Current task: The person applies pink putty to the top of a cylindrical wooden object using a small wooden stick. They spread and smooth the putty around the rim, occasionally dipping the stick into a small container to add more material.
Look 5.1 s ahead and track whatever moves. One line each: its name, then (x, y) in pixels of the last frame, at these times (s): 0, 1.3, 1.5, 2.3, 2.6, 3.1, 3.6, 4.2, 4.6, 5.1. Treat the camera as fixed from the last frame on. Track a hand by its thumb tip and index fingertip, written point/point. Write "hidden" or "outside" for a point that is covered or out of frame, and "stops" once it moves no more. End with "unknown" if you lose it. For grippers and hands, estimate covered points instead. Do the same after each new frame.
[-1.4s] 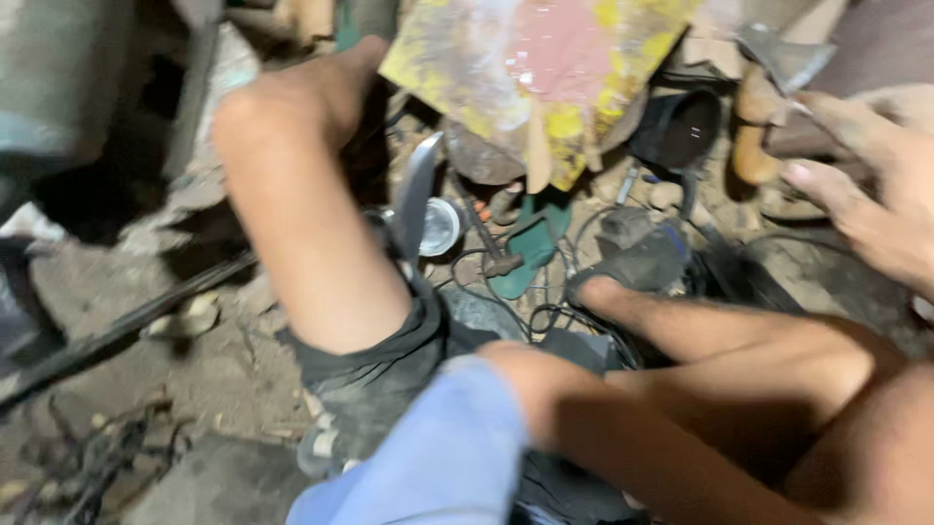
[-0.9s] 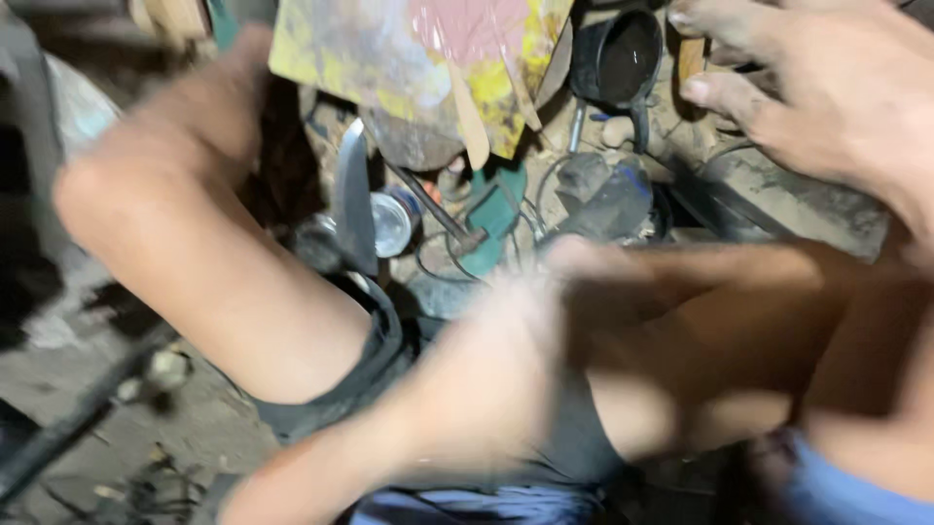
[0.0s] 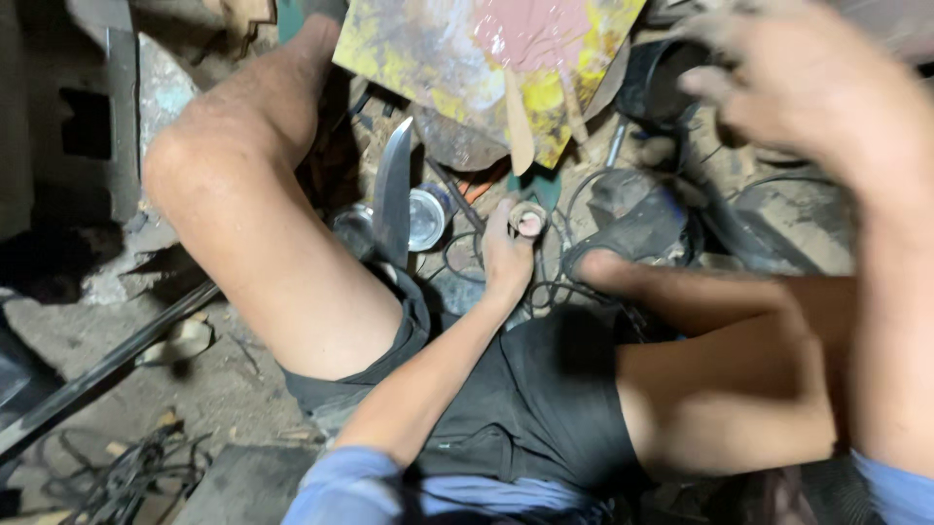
cylindrical wooden handle with metal rim: (525, 223) outside outside outside outside outside outside (556, 5) outside outside
thin putty-coated wooden stick: (572, 102) outside outside (576, 57) (596, 33) (594, 34) (622, 18) outside outside outside
left hand: (530, 223)/(515, 197) outside outside outside outside (451, 4)/outside (482, 40)/outside (567, 45)/outside (612, 31)/outside (628, 33)/outside
right hand: (695, 90)/(703, 43) outside (620, 7)/outside (613, 56)/(609, 41) (619, 55)/(613, 47) (620, 64)/(617, 55) (634, 56)/(638, 35) outside (747, 2)/outside (755, 13)/outside

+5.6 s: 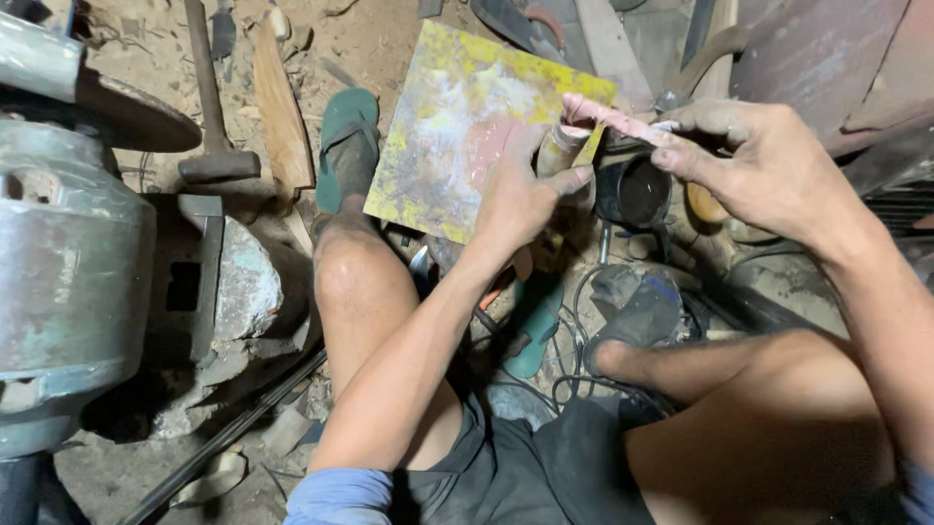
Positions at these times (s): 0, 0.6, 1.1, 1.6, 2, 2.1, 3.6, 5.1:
cylindrical wooden handle with metal rim: (559, 150) (548, 155) (544, 155) (539, 155) stops
thin putty-coated wooden stick: (619, 121) (600, 129) (598, 131) (593, 132) (597, 131) (599, 129) (599, 131) (610, 123)
left hand: (584, 173)/(559, 125) (575, 183)/(554, 133) (571, 183)/(546, 132) (568, 184)/(545, 132) (565, 187)/(542, 139) stops
right hand: (660, 160)/(659, 134) (652, 160)/(657, 123) (647, 164)/(657, 125) (641, 160)/(654, 116) (655, 158)/(659, 128) (661, 150)/(660, 130) (678, 144)/(674, 119) (660, 167)/(663, 138)

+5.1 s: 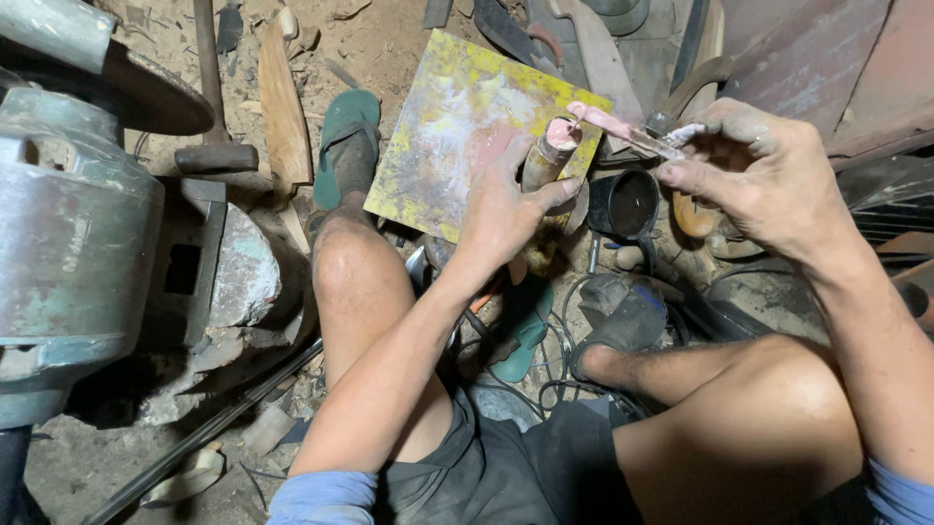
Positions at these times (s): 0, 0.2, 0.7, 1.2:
cylindrical wooden handle with metal rim: (552, 153) (552, 154) (549, 155) (532, 154)
thin putty-coated wooden stick: (625, 131) (624, 127) (637, 117) (630, 152)
left hand: (576, 186)/(551, 139) (575, 187)/(551, 141) (573, 187)/(548, 142) (556, 186)/(532, 136)
right hand: (670, 176)/(674, 149) (680, 161)/(684, 118) (682, 165)/(693, 130) (643, 179)/(663, 139)

